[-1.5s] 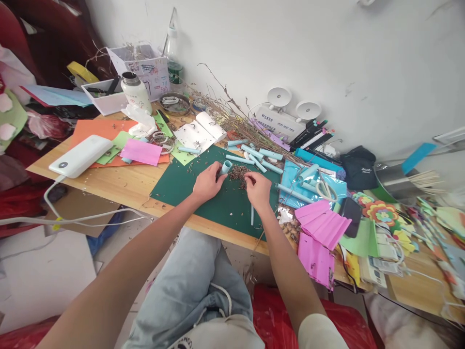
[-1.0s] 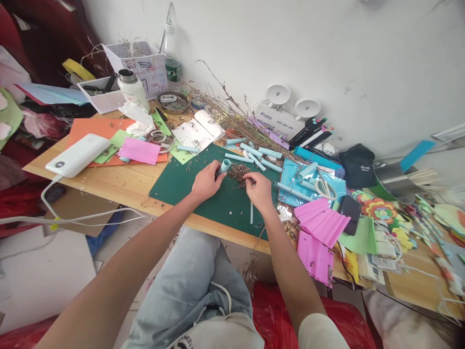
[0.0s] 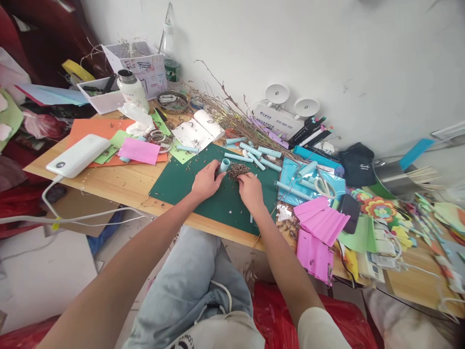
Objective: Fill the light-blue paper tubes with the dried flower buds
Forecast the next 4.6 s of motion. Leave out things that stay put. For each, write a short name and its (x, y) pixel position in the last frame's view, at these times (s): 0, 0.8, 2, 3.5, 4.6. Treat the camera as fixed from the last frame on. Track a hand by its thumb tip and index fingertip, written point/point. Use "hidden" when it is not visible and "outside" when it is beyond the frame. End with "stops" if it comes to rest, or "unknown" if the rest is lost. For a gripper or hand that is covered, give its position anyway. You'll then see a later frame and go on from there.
right hand: (242, 180)/(236, 179) (245, 178)/(242, 173) (250, 176)/(241, 172) (247, 171)/(242, 171) (245, 171)/(243, 172)

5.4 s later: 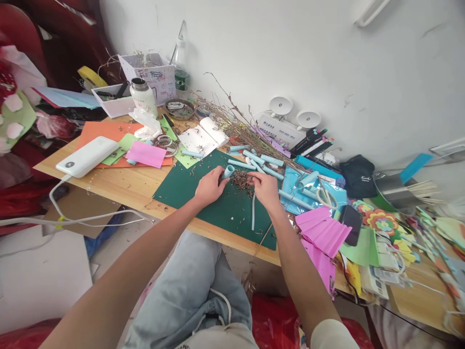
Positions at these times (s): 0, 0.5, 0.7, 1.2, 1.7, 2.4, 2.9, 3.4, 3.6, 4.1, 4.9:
right hand: (254, 178)/(245, 175) (251, 177)/(246, 177) (253, 178)/(246, 177) (250, 179)/(244, 178) (249, 179)/(243, 179) (250, 202)/(247, 195) (248, 204)/(243, 201) (248, 196)/(242, 195) (251, 194)/(246, 192) (254, 189)/(249, 184) (246, 188)/(245, 183)

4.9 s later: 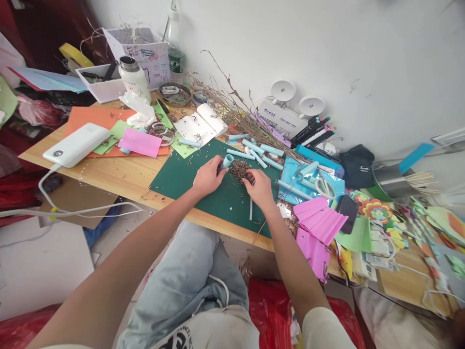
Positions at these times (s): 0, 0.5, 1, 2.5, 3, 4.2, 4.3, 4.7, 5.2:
pinch of dried flower buds: hidden (240, 175) (258, 169) (230, 160) (248, 161) hidden hidden hidden hidden
right hand: (244, 179)/(244, 174) (243, 179)/(240, 174) (257, 168)/(257, 166) (240, 161)/(228, 161) (247, 161)/(241, 149) (236, 173)/(235, 174) (236, 170)/(233, 172) (233, 171)/(233, 172) (244, 169)/(242, 163)

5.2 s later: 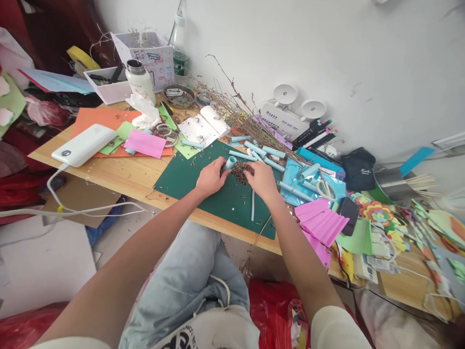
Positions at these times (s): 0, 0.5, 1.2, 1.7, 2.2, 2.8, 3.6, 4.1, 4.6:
right hand: (247, 170)/(245, 164) (253, 168)/(249, 167) (260, 172)/(256, 168) (259, 169)/(255, 169) (236, 158)/(234, 158) (237, 159)/(233, 161) (250, 174)/(247, 171) (253, 168)/(254, 166) (251, 172)/(246, 172)

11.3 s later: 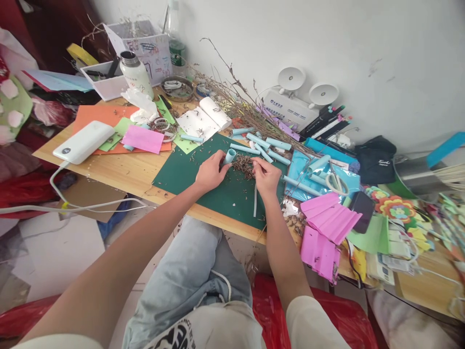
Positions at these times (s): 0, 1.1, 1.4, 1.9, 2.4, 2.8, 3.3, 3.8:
right hand: (255, 162)/(250, 159) (252, 167)/(246, 166) (253, 163)/(253, 165) (254, 162)/(252, 162) (241, 166)/(239, 158) (245, 165)/(238, 164) (257, 160)/(250, 157) (246, 166)/(240, 164)

